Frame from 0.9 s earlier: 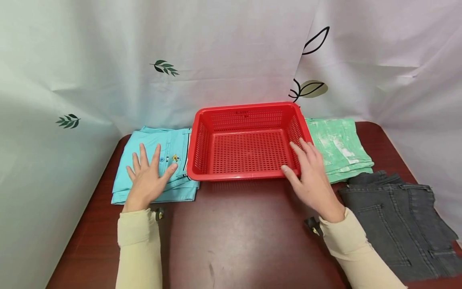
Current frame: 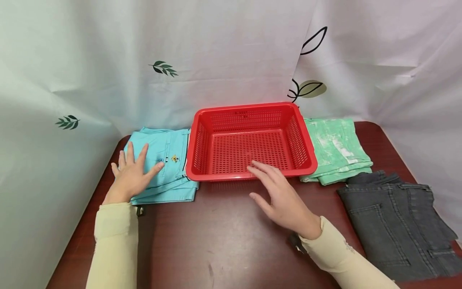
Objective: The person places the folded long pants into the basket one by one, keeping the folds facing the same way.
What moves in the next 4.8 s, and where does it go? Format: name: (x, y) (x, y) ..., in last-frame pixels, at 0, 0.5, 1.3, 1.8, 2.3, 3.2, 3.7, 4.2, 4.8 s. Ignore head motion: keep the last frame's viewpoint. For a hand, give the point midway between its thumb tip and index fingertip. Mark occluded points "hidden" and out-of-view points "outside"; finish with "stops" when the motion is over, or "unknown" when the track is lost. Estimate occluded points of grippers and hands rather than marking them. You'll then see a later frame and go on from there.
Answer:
folded light blue pants: (156, 165) (156, 165) (156, 165) (156, 165) (156, 165) (155, 166) (154, 174) (152, 180) (151, 183)
left hand: (148, 154) (145, 152) (141, 151) (136, 154) (134, 153) (135, 159) (131, 166) (131, 171) (131, 174)
right hand: (246, 182) (225, 201) (204, 204) (194, 200) (185, 201) (184, 207) (179, 214) (181, 196) (181, 187)

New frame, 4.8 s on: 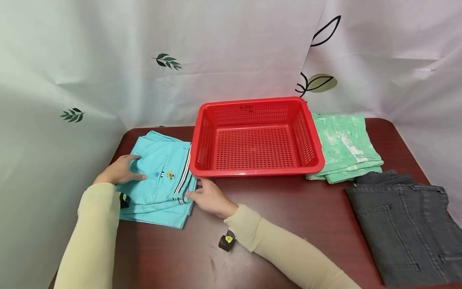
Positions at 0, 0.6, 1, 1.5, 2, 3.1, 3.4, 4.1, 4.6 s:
folded light blue pants: (154, 178) (154, 179) (153, 180) (152, 182) (151, 184) (146, 184) (144, 184) (141, 178) (145, 172)
left hand: (135, 168) (119, 166) (115, 169) (112, 176) (110, 179) (103, 178) (100, 179) (95, 174) (95, 167)
right hand: (184, 183) (183, 182) (184, 183) (186, 183) (182, 179) (177, 177) (175, 178) (172, 174) (178, 169)

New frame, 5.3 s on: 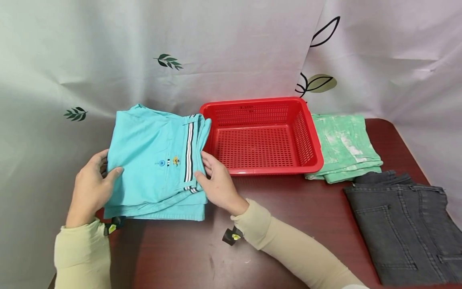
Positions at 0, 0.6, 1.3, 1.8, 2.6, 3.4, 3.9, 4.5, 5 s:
folded light blue pants: (157, 163) (167, 159) (178, 155) (190, 152) (206, 146) (222, 138) (229, 134) (234, 133) (241, 134)
left hand: (106, 159) (114, 155) (126, 151) (137, 147) (155, 138) (170, 132) (177, 129) (184, 127) (197, 129)
right hand: (193, 160) (204, 155) (216, 149) (227, 144) (244, 135) (261, 127) (269, 125) (274, 124) (279, 124)

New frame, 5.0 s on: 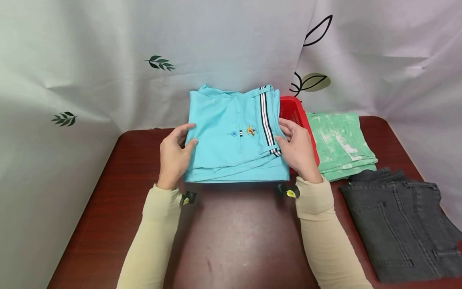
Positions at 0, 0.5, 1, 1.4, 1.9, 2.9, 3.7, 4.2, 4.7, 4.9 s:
folded light blue pants: (236, 135) (240, 137) (242, 139) (242, 139) (243, 139) (244, 139) (244, 141) stops
left hand: (191, 131) (198, 135) (202, 138) (203, 137) (207, 138) (212, 143) (213, 145) (212, 145) (214, 148) (216, 152)
right hand: (274, 125) (278, 125) (273, 129) (271, 134) (272, 142) (273, 148) (272, 150) stops

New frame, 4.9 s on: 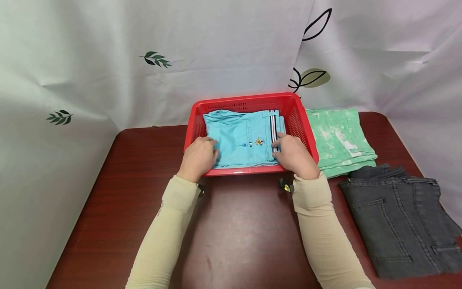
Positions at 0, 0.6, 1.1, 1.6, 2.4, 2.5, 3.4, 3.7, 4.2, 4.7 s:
left hand: (214, 150) (213, 160) (214, 161) (217, 154) (213, 138) (212, 138) (227, 144) (242, 149) (269, 163) (296, 180)
right hand: (270, 150) (272, 153) (271, 154) (272, 145) (271, 140) (272, 140) (313, 137) (335, 144) (360, 156) (386, 164)

